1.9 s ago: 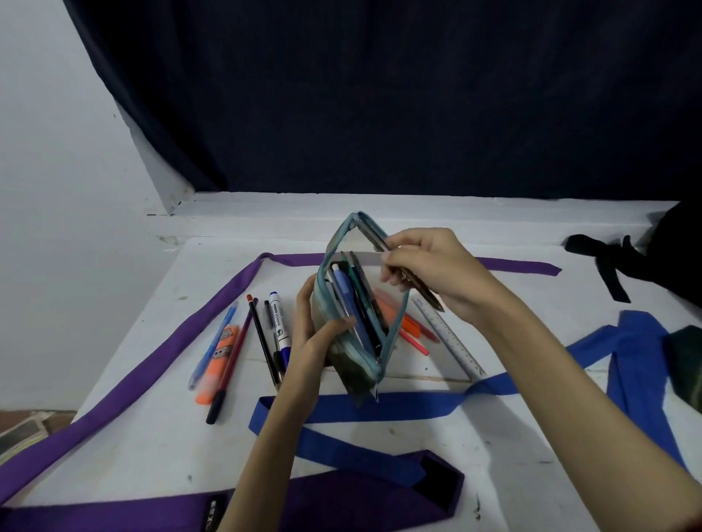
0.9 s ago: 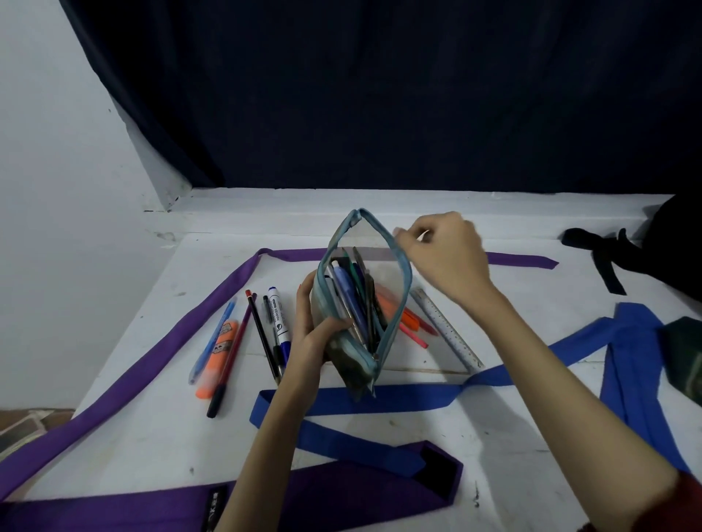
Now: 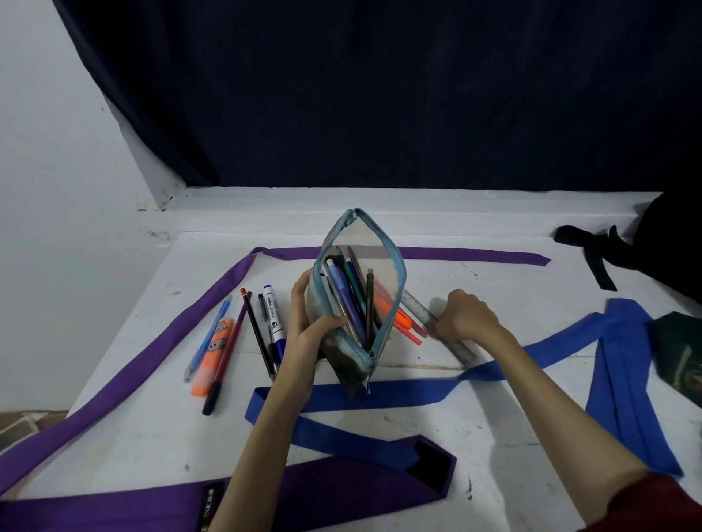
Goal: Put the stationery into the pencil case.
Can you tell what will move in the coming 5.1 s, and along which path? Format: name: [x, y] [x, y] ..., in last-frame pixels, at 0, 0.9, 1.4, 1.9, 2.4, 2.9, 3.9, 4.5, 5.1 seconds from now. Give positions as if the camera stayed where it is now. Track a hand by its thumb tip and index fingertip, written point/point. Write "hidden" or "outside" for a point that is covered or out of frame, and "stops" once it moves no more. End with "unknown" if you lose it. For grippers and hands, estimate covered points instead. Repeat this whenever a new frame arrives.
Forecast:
mesh pencil case with blue zipper: [355, 304] [363, 304] [358, 308] [312, 291] [314, 292] [319, 293] [346, 299] [345, 300] [339, 297]
brown pen: [370, 304] hidden hidden [331, 288] [332, 289] [335, 292] hidden hidden [359, 299]
clear ruler: [439, 328] [374, 284] [349, 291] [297, 280] [298, 282] [301, 281] [326, 280] [325, 282] [315, 284]
slim orange highlighter: [393, 310] [393, 310] [393, 310] [393, 310] [393, 310] [364, 303] hidden hidden [284, 336]
pink pen with white tip: [406, 317] [406, 317] [406, 317] [406, 317] [371, 289] [377, 292] [360, 211] [349, 229] [308, 303]
left hand: [346, 321]/[326, 271] [359, 328]/[338, 270] [347, 324]/[332, 269] [301, 309]/[278, 263] [304, 308]/[282, 266] [308, 310]/[283, 264] [335, 317]/[316, 266] [338, 314]/[315, 263] [327, 315]/[306, 265]
right hand: [425, 326]/[441, 319] [371, 265]/[384, 278] [354, 296]/[373, 308] [394, 288]/[401, 295] [378, 301]/[388, 299] [378, 311]/[391, 311] [351, 234]/[362, 251] [357, 220]/[366, 226] [381, 214]/[386, 238]

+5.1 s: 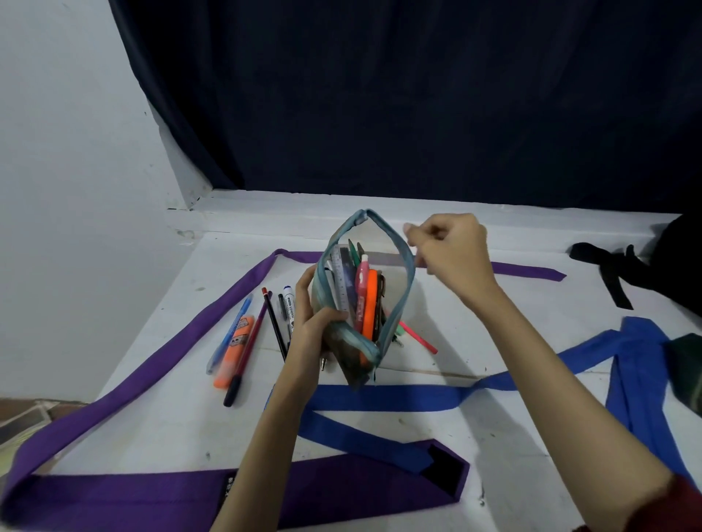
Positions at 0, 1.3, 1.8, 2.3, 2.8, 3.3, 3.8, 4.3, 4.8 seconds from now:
mesh pencil case with blue zipper: [361, 298] [328, 292] [352, 297] [364, 302] [360, 299] [364, 300] [348, 299] [296, 286] [315, 290]
brown pen: [381, 302] [348, 293] [372, 300] [387, 300] hidden hidden hidden [318, 284] [336, 288]
clear ruler: [340, 284] [307, 277] [332, 283] [340, 283] [338, 279] [333, 278] [329, 277] [276, 270] [296, 275]
slim orange highlighter: [370, 304] [337, 295] [363, 301] [374, 305] [372, 305] [372, 325] [363, 297] [309, 284] [327, 289]
pink pen with white tip: [362, 290] [330, 284] [355, 289] [368, 293] [364, 293] [365, 314] hidden hidden hidden
neon pink pencil: [416, 337] [399, 269] [451, 180] [376, 221] [392, 277] [369, 285] [352, 284] [302, 271] [322, 276]
black marker with mint cap: hidden [381, 292] [410, 241] [354, 287] [349, 284] [357, 299] [343, 289] [290, 276] [309, 279]
clear pen with black grip: [387, 323] [387, 323] [387, 323] [387, 323] [387, 323] [387, 323] [387, 323] [368, 304] [404, 234]
left hand: [350, 315]/[331, 266] [318, 306]/[294, 263] [340, 313]/[322, 265] [356, 317]/[338, 268] [352, 314]/[334, 264] [357, 321]/[340, 266] [340, 314]/[327, 267] [285, 305]/[269, 261] [311, 308]/[289, 262]
right hand: [406, 221]/[409, 245] [388, 292]/[398, 296] [416, 190]/[418, 210] [381, 233]/[382, 243] [374, 264]/[385, 277] [362, 267]/[364, 262] [360, 256]/[365, 269] [364, 312]/[383, 314] [399, 235]/[420, 196]

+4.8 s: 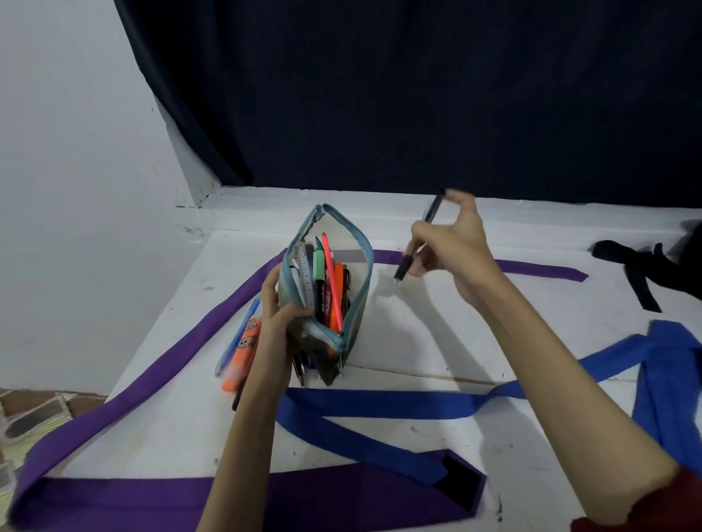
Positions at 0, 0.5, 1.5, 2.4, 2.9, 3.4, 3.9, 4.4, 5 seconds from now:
mesh pencil case with blue zipper: [325, 293] [386, 301] [215, 327] [231, 305] [233, 304] [275, 312] [287, 325] [215, 310] [205, 306]
clear ruler: [305, 276] [367, 278] [200, 299] [219, 276] [217, 278] [255, 283] hidden hidden hidden
slim orange highlighter: [338, 294] [409, 304] [236, 318] [253, 295] [253, 297] [293, 308] [304, 331] [240, 293] [229, 289]
neon pink pencil: [332, 282] [404, 296] [224, 317] [244, 294] [244, 295] [286, 301] [292, 319] [221, 298] [211, 294]
black marker with mint cap: [319, 282] [289, 286] [219, 296] [229, 285] [227, 290] [271, 293] [285, 300] hidden hidden
clear pen with black grip: [420, 237] [417, 298] hidden hidden hidden hidden hidden hidden hidden
gray pen: hidden hidden [341, 335] [369, 271] [345, 303] [307, 291] [275, 303] [199, 298] [191, 294]
white and beige pen: hidden hidden [337, 307] [337, 307] [337, 311] [311, 292] [308, 287] [208, 290] [199, 285]
thin orange pen: hidden hidden [324, 321] [324, 321] [324, 321] [324, 321] [324, 321] [324, 321] [326, 287]
left hand: [320, 312]/[298, 262] [380, 326]/[360, 264] [194, 327]/[202, 290] [215, 302]/[221, 270] [208, 306]/[224, 271] [264, 319]/[260, 277] [271, 332]/[279, 283] [188, 322]/[214, 281] [184, 310]/[195, 277]
right hand: [413, 236]/[435, 194] [374, 255]/[369, 217] [328, 324]/[354, 332] [364, 283]/[373, 297] [336, 320]/[343, 319] [291, 286]/[307, 299] [287, 271]/[315, 286] [325, 245]/[324, 254] [327, 301]/[332, 296]

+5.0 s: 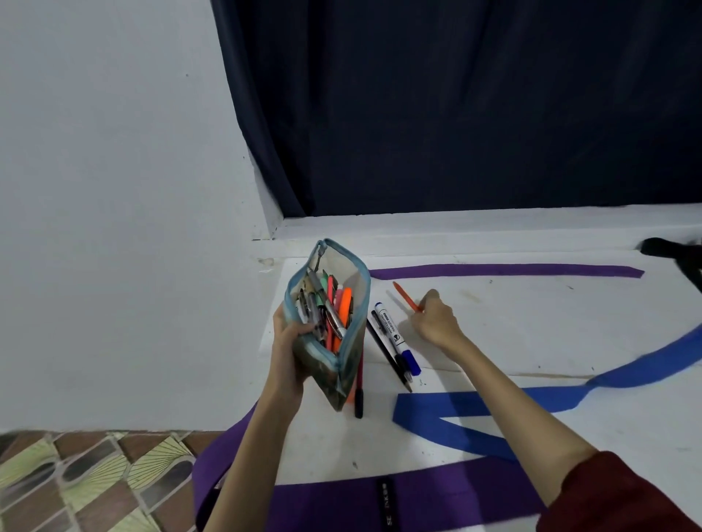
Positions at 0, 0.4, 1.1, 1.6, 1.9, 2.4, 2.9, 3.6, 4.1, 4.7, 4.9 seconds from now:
mesh pencil case with blue zipper: [327, 322] [338, 327] [400, 333] [400, 332] [412, 336] [439, 331] [476, 318] [303, 307] [296, 323] [306, 329] [324, 326]
slim orange highlighter: [346, 306] [354, 313] [421, 322] [426, 308] hidden hidden hidden [334, 281] [326, 301] [340, 303] [356, 304]
neon pink pencil: [330, 312] [339, 316] [402, 345] [405, 340] [416, 348] hidden hidden hidden hidden hidden hidden
thin orange pen: [410, 301] [416, 308] [424, 307] [462, 297] [430, 305] [442, 307] [481, 296] [313, 284] [304, 304] [315, 305] [332, 306]
white marker with blue cap: [397, 339] [412, 335] [406, 301] [419, 307] [431, 319] [454, 318] [496, 311] [324, 277] [312, 294] [325, 298] [342, 300]
clear pen with black grip: [392, 347] [392, 347] [392, 347] [392, 347] [392, 347] [392, 347] [392, 347] [392, 347] [393, 330] [403, 317] [434, 240]
black pencil with red end: [387, 354] [387, 354] [387, 354] [387, 354] [387, 354] [387, 354] [387, 354] [387, 354] [387, 354] [401, 344] [419, 263]
left hand: [317, 327]/[309, 299] [327, 331]/[318, 300] [399, 332]/[385, 308] [395, 337]/[381, 300] [404, 339]/[390, 297] [460, 323]/[430, 300] [499, 301]/[479, 289] [305, 298]/[314, 281] [295, 311]/[305, 297] [303, 321]/[317, 303] [321, 320]/[329, 304]
right hand: [414, 313]/[416, 308] [401, 333]/[416, 334] [423, 301]/[388, 273] [445, 291]/[444, 289] [405, 282]/[420, 298] [451, 299]/[457, 320] [487, 282]/[484, 302] [380, 281]/[381, 304] [396, 313]/[398, 319] [397, 332]/[406, 334] [424, 247]/[426, 260]

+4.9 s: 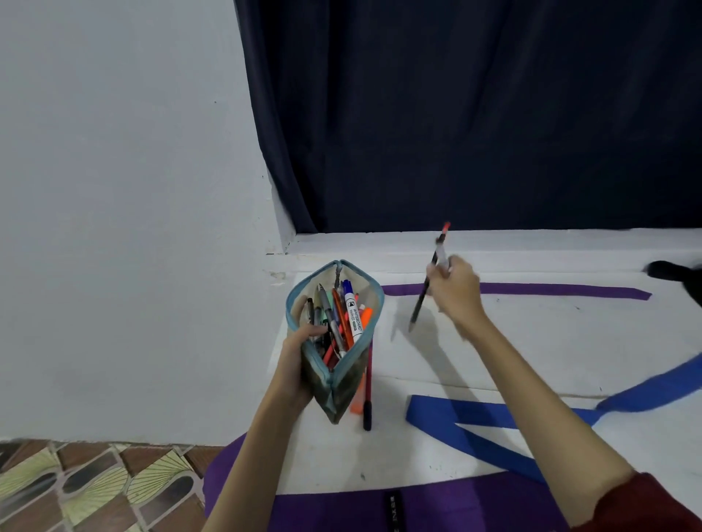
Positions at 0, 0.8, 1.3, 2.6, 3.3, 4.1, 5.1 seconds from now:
mesh pencil case with blue zipper: [335, 338] [370, 341] [365, 343] [303, 343] [293, 346] [346, 344] [369, 346]
slim orange highlighter: [366, 317] [404, 318] [399, 320] [332, 322] [323, 323] [374, 320] [402, 325]
white marker with blue cap: [353, 313] [387, 307] [385, 313] [322, 318] [313, 319] [368, 326] [393, 327]
clear pen with black grip: [442, 258] [398, 281] [366, 315] hidden hidden hidden hidden
black pencil with red end: [429, 276] [378, 312] [385, 321] [309, 324] [298, 327] hidden hidden
pink and purple pen with black cap: [369, 386] hidden hidden [369, 380] [383, 352] [395, 271] [370, 314]
light blue pen: [346, 365] [346, 365] [346, 365] [346, 365] [343, 370] [361, 301] [378, 348]
left hand: [332, 331]/[340, 316] [366, 324]/[372, 307] [360, 328]/[363, 306] [306, 337]/[309, 311] [296, 338]/[297, 313] [348, 336]/[344, 307] [371, 328]/[366, 313]
right hand: [432, 264]/[434, 277] [388, 249]/[403, 261] [393, 267]/[409, 273] [354, 355]/[375, 349] [345, 346]/[358, 345] [359, 278]/[373, 278] [352, 292]/[377, 317]

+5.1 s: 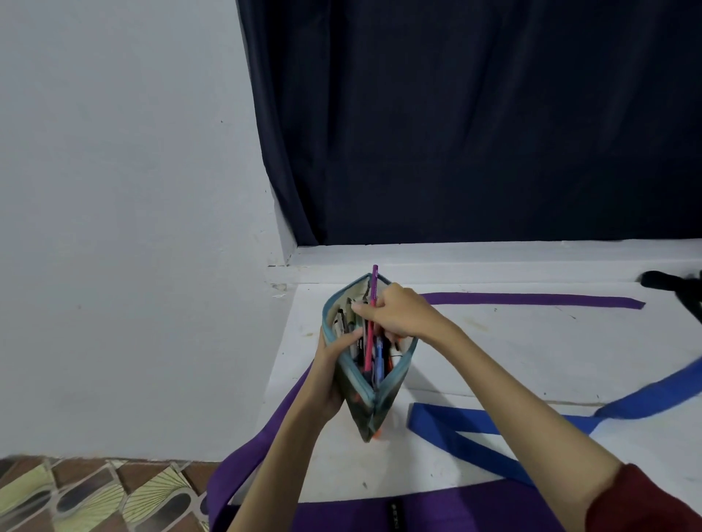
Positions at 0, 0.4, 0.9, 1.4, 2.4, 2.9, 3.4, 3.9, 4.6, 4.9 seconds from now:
mesh pencil case with blue zipper: [370, 354] [381, 352] [364, 349] [328, 339] [498, 376] [665, 377] [679, 372] [693, 370] [686, 347] [687, 346]
slim orange highlighter: [401, 334] [412, 336] [393, 330] [358, 322] [539, 366] hidden hidden hidden hidden hidden
white marker with blue cap: [393, 335] [403, 336] [383, 327] [349, 322] [529, 358] [595, 366] [656, 373] outside hidden hidden
pink and purple pen with black cap: [371, 321] [380, 322] [364, 327] [329, 317] [500, 351] [672, 356] [685, 350] [693, 356] outside outside
light blue pen: [378, 356] [389, 347] [369, 345] [336, 328] [560, 350] [684, 362] hidden hidden hidden outside
chunky orange highlighter: [377, 433] [376, 424] [374, 412] [373, 401] [544, 369] outside outside outside outside outside
left hand: [371, 336]/[367, 322] [391, 347]/[380, 324] [369, 348]/[372, 331] [336, 337]/[342, 328] [489, 338]/[504, 348] [677, 375]/[679, 370] [628, 340]/[637, 331] [661, 362]/[659, 357] [598, 335]/[604, 312] [597, 338]/[604, 306]
right hand: [353, 301]/[377, 325] [396, 280]/[398, 286] [377, 264]/[381, 277] [357, 393]/[376, 381] [529, 300]/[545, 274] [701, 295]/outside outside outside [635, 317]/[622, 325] [615, 319]/[607, 316]

